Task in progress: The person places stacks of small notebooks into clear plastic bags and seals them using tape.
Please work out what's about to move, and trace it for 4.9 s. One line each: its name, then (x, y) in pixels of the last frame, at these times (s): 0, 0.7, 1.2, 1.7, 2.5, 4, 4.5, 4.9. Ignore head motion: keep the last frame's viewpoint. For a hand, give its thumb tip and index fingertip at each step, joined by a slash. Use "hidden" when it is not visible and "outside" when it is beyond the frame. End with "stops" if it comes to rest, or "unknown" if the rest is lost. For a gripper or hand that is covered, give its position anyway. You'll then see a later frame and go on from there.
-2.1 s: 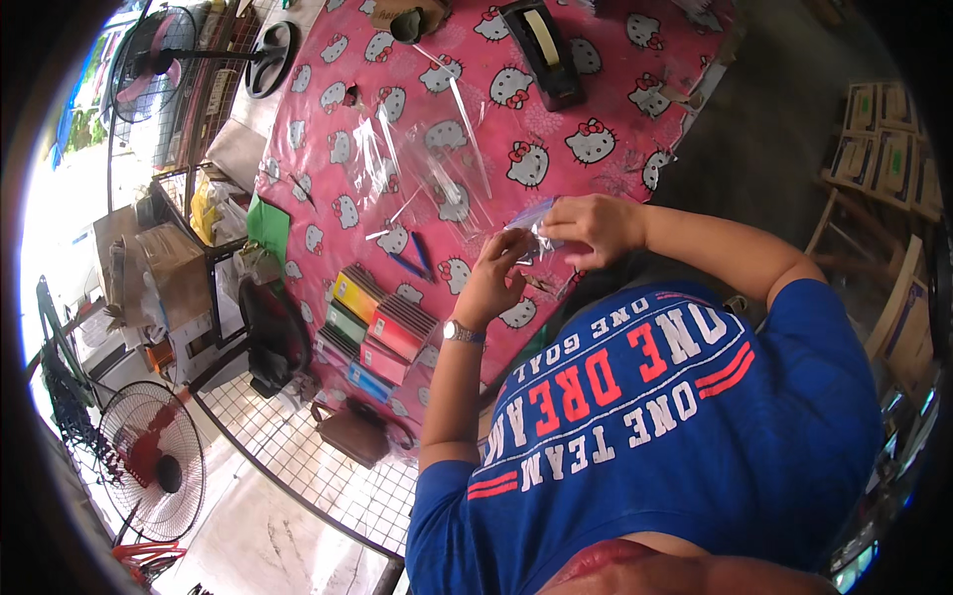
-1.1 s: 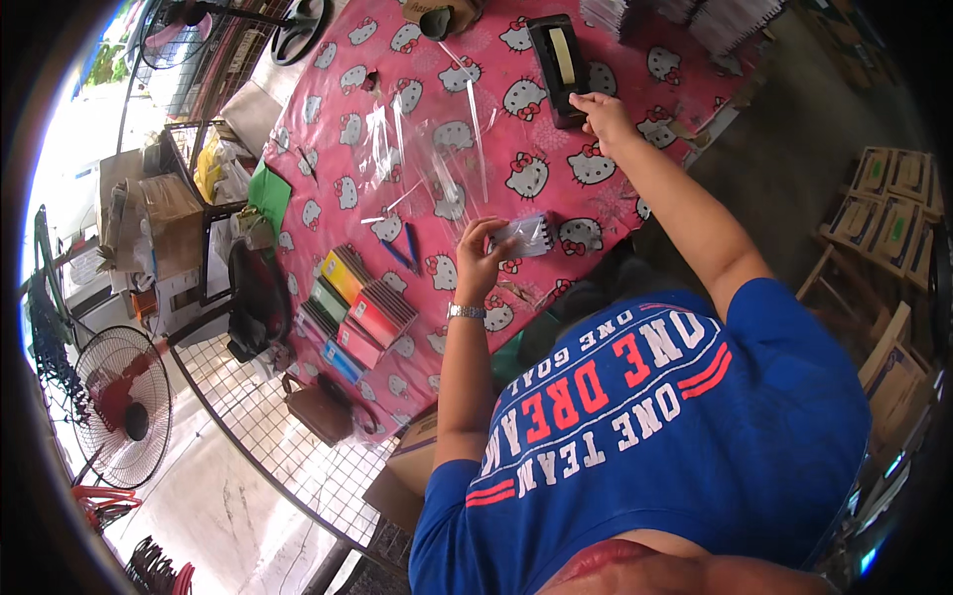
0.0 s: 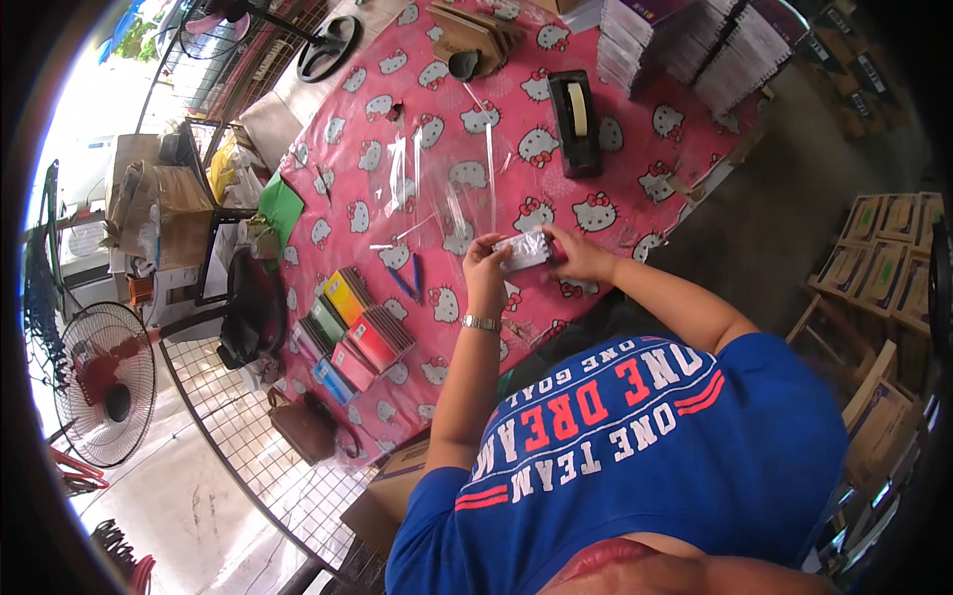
stack of colorful spiral notebooks: hidden hidden hidden (330, 311) (319, 342) (395, 388) (386, 399) (395, 412)
left hand: (504, 242)/(500, 232) (407, 325)/(409, 318) (312, 359)/(311, 358) (320, 344)/(312, 340) (321, 352)/(320, 352) (387, 394)/(386, 387) (374, 432)/(378, 397) (383, 419)/(387, 406)
right hand: (542, 274)/(535, 227) outside/(715, 1) (354, 287)/(354, 279) (318, 300)/(314, 296) (312, 320)/(318, 296) (384, 332)/(386, 302) (365, 384)/(349, 367) (347, 355)/(343, 336)

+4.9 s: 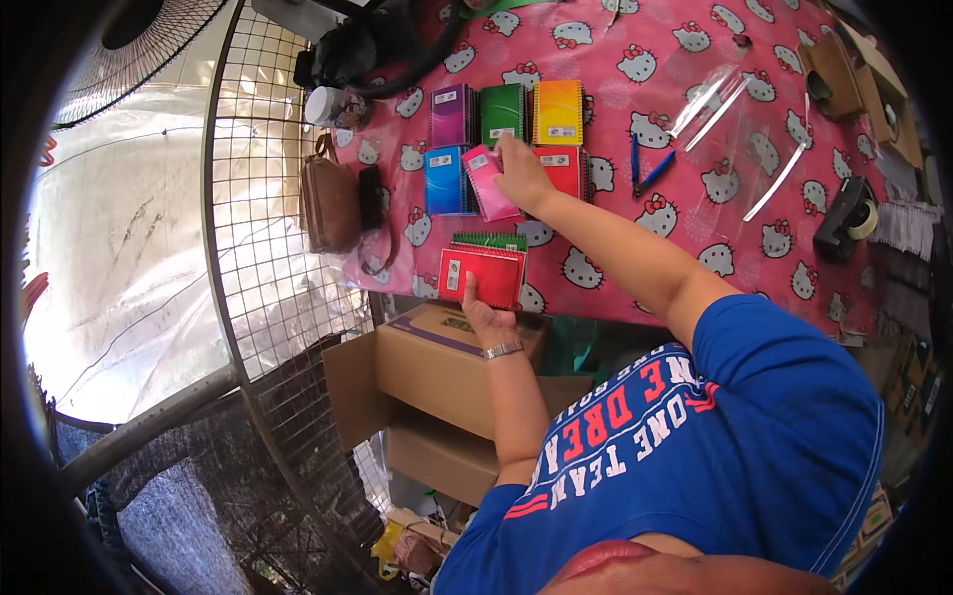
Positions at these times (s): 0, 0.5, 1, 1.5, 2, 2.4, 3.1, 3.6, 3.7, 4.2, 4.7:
stack of colorful spiral notebooks: (482, 272) (467, 276) (547, 235) (722, 278) (710, 289) (701, 276) (802, 312) (806, 304) (810, 309) (714, 226) (702, 233)
clear plastic wrapper: (740, 149) (740, 149) (740, 149) (740, 149) (740, 149) (740, 149) (804, 175) (702, 217) (706, 229) (687, 262) (682, 274)
left hand: (466, 272)/(472, 258) (452, 284)/(459, 264) (495, 263)/(526, 217) (711, 298)/(708, 251) (706, 298)/(704, 259) (699, 295)/(711, 264) (809, 229)/(813, 213) (659, 232)/(660, 232) (653, 251)/(655, 252) (648, 279)/(650, 283) (678, 230)/(669, 227)
right hand: (490, 171)/(505, 147) (446, 165)/(464, 151) (536, 217)/(546, 158) (722, 297)/(748, 258) (718, 303)/(739, 266) (708, 293)/(732, 245) (793, 322)/(818, 310) (790, 315)/(822, 299) (800, 316)/(831, 301) (724, 211)/(737, 226) (712, 218)/(734, 228)

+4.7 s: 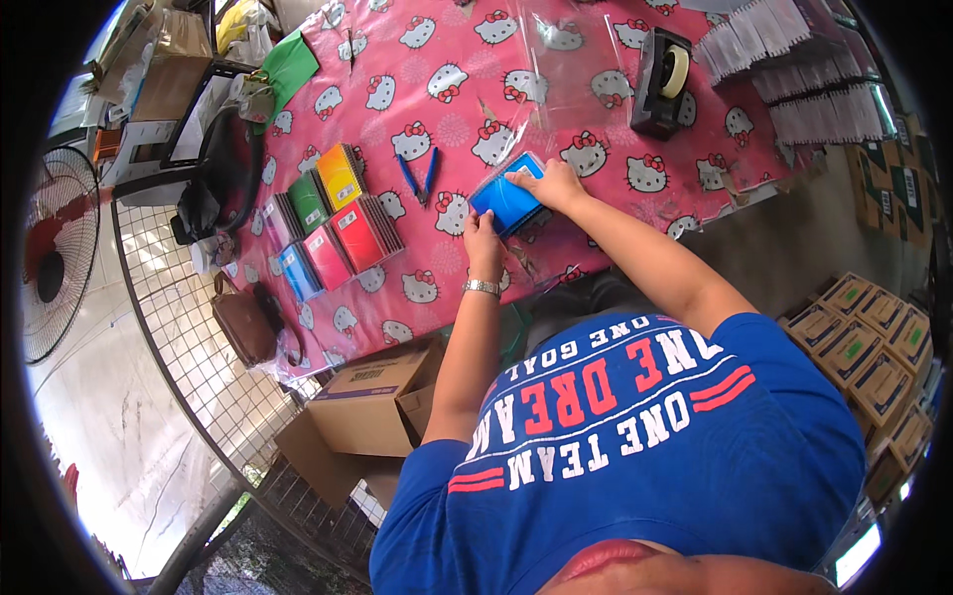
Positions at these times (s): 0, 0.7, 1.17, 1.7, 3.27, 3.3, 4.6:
clear plastic wrapper: (520, 238) (520, 238) (522, 245) (523, 241) (533, 218) (531, 218) (487, 204)
left hand: (486, 207)/(484, 207) (489, 214)/(493, 211) (482, 170)/(476, 160) (450, 190)/(466, 192) (513, 210)/(497, 206) (513, 210)/(498, 207) (506, 214)/(494, 192)
right hand: (509, 178)/(553, 168) (527, 179)/(538, 167) (513, 248)/(512, 246) (554, 183)/(559, 178) (538, 195)/(534, 188) (548, 187)/(542, 181) (512, 195)/(504, 187)

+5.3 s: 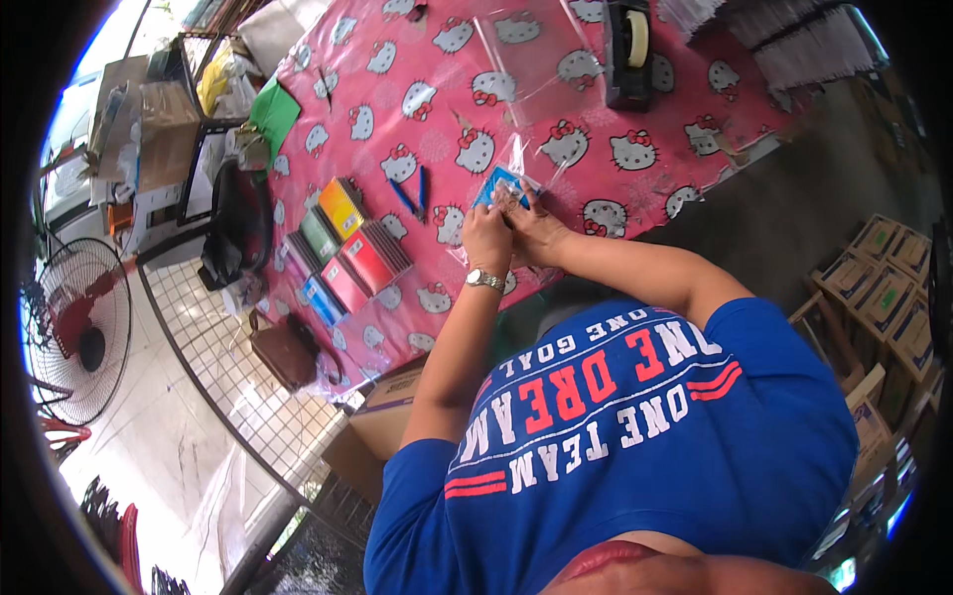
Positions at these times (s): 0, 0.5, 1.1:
clear plastic wrapper: (511, 181) (517, 175) (511, 204)
left hand: (501, 215)/(500, 214) (526, 224)/(496, 202) (524, 229)/(505, 208)
right hand: (509, 254)/(497, 216) (642, 82)/(640, 84) (516, 211)/(520, 196)

